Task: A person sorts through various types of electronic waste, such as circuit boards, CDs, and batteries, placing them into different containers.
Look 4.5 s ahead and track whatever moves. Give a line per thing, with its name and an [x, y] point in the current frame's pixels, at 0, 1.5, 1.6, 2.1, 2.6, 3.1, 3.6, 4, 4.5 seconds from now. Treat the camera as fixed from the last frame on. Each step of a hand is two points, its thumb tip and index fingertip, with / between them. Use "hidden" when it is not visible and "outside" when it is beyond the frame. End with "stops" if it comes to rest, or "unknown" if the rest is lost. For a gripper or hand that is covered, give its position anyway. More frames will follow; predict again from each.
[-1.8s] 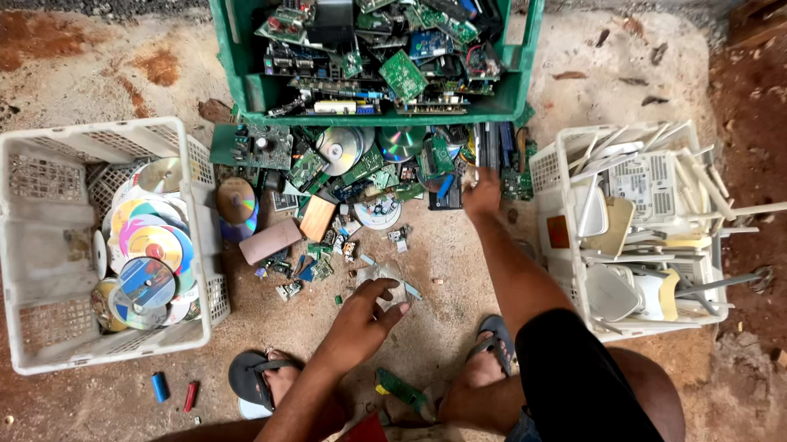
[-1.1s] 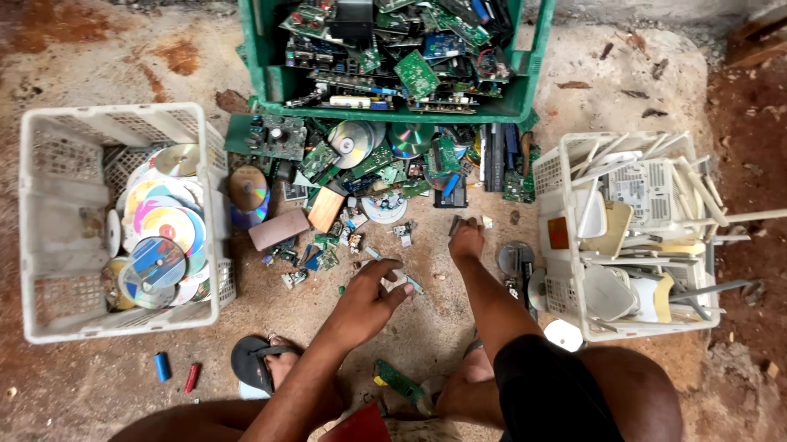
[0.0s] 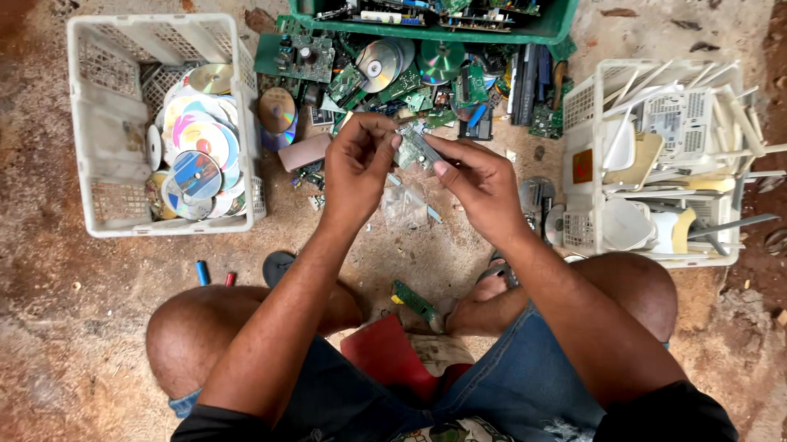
small green circuit board with metal plate: [417, 147] [431, 118] [454, 111] outside hidden hidden hidden hidden hidden
flat black laptop battery: [476, 126] [476, 126] [476, 126] [476, 126] [475, 122] [464, 134] [473, 177] [432, 112] [410, 100]
left hand: [397, 139]/[397, 127] [398, 128]/[413, 137] [402, 138]/[411, 146] [437, 188]/[437, 187] [425, 173]/[426, 173] [428, 170]/[431, 168] [425, 166]/[428, 168] [419, 148]/[411, 127] [394, 131]/[399, 109]
right hand: [434, 167]/[427, 138] [446, 144]/[452, 123] [462, 132]/[464, 116] outside [480, 112]/[483, 109] [467, 142]/[509, 132] [488, 179]/[491, 178] [469, 154]/[464, 147] [437, 158]/[439, 151]

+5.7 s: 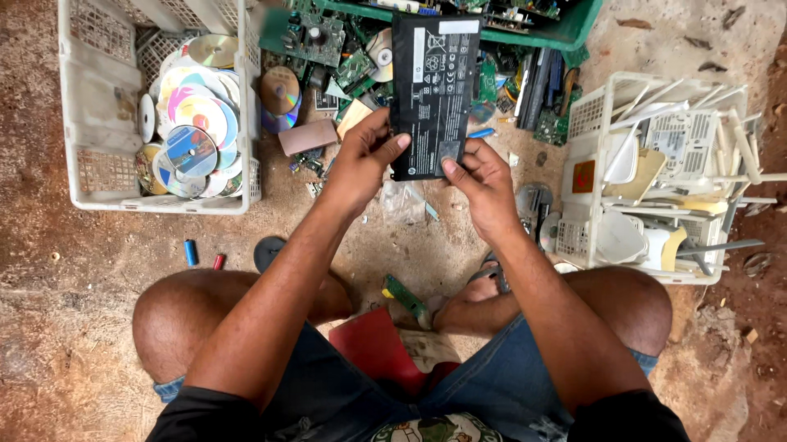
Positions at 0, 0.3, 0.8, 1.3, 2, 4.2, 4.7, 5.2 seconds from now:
flat black laptop battery: [434, 97] [433, 96] [440, 119] [446, 132] [439, 155] hidden hidden hidden
long black laptop battery: [540, 226] [540, 226] [540, 226] [540, 226] [540, 226] [540, 226] [547, 227] [551, 212]
left hand: [411, 130]/[418, 113] [412, 130]/[419, 114] [411, 140]/[424, 132] [417, 152]/[425, 149] [393, 112]/[417, 114] [441, 203]/[442, 197] [448, 206]/[443, 201] [447, 195]/[441, 191]
right hand: [446, 160]/[448, 149] [445, 160]/[448, 149] [463, 145]/[461, 151] [462, 146]/[463, 125] [471, 166]/[449, 159] [509, 177]/[519, 166] [532, 225]/[555, 221] [541, 222]/[564, 212]

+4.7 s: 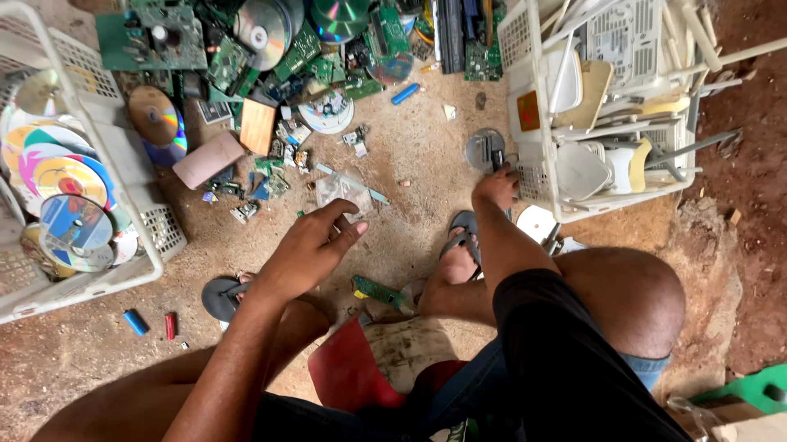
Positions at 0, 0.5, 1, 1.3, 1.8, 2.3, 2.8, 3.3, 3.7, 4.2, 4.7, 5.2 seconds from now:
long black laptop battery: [500, 178] [491, 162] [479, 169] [420, 163] hidden hidden hidden hidden hidden hidden hidden hidden
left hand: [361, 223]/[359, 213] [352, 215]/[350, 204] [352, 217]/[352, 210] [347, 218]/[345, 208] [316, 209]/[313, 190] [344, 232]/[341, 229] [335, 218]/[321, 188] [294, 199]/[273, 173] [272, 196]/[260, 186] [277, 195]/[257, 182] [262, 170]/[200, 162] [236, 164]/[161, 141]
right hand: [489, 175]/[511, 164] [496, 170]/[518, 151] [486, 169]/[500, 159] [437, 156]/[446, 142] [403, 98]/[399, 47] [380, 110]/[384, 67] [351, 138]/[351, 80] [357, 134]/[347, 77] [358, 145]/[342, 79] [351, 155]/[333, 90] [370, 127]/[363, 73] [368, 122]/[357, 77]

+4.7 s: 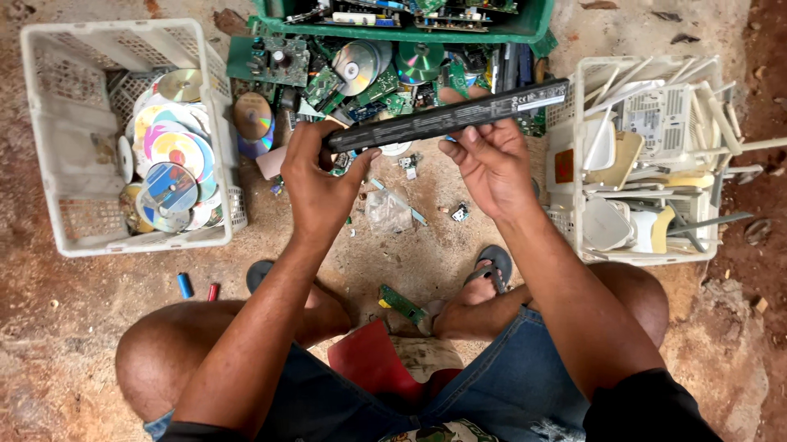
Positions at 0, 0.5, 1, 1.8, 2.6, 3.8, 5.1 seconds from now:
long black laptop battery: [448, 118] [428, 119] [440, 107] outside hidden hidden hidden
black Foxconn CD: [538, 224] [538, 224] [538, 224] [538, 224] [538, 224] hidden [396, 144]
left hand: [377, 151]/[340, 135] [363, 142]/[324, 114] [429, 197]/[418, 206] [431, 216]/[428, 217] [430, 223]/[425, 220] [429, 209]/[425, 207] [357, 154]/[364, 129]
right hand: [464, 134]/[466, 96] [458, 133]/[455, 101] [424, 154]/[441, 106] outside [512, 215]/[541, 201] [535, 226]/[545, 215] [438, 171]/[444, 125]

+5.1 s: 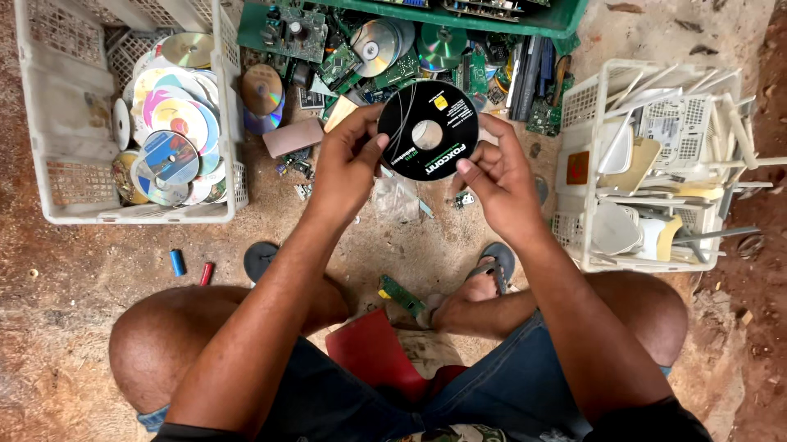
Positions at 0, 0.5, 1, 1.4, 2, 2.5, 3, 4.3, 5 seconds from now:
black Foxconn CD: [427, 130] [434, 119] [459, 136] [460, 121] [452, 113] outside [171, 126] [183, 149] [183, 149]
small optical drive laser pickup: [464, 198] [464, 198] [464, 198] [464, 198] [464, 198] [464, 198] hidden [432, 147] [440, 146]
left hand: [382, 138]/[393, 112] [384, 135]/[393, 109] [398, 130]/[419, 134] [405, 139]/[413, 139] [405, 148]/[387, 133] [435, 186]/[430, 179] [433, 244]/[424, 229] [408, 155]/[398, 123] [417, 154]/[425, 138]
right hand: [466, 162]/[478, 114] [469, 150]/[478, 107] [500, 137]/[489, 156] [499, 134]/[506, 107] [480, 126]/[485, 106] [397, 6]/outside [229, 110]/[226, 94] [435, 162]/[437, 131] [451, 160]/[461, 125]

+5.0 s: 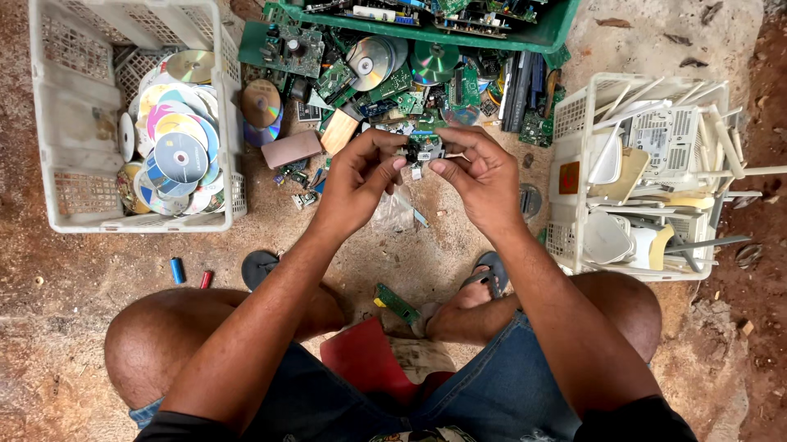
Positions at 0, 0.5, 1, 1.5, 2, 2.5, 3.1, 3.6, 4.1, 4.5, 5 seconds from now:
small optical drive laser pickup: [423, 150] [430, 165] [424, 153] [443, 134] outside hidden hidden hidden hidden hidden hidden
left hand: [397, 157]/[405, 141] [400, 163]/[421, 179] [402, 161]/[410, 146] [421, 217]/[420, 195] [419, 244]/[413, 217] [369, 190]/[357, 176] [386, 177]/[376, 168] [396, 180]/[394, 175] [407, 170]/[398, 167] [401, 158]/[399, 148] [399, 167]/[394, 142]
right hand: [431, 162]/[440, 128] [449, 158]/[449, 170] [438, 163]/[446, 139] [443, 131]/[448, 131] outside [414, 179]/[415, 158] [402, 151]/[418, 143] [423, 174]/[417, 159] [441, 144]/[438, 128] [441, 152]/[442, 136] [437, 169]/[429, 176]

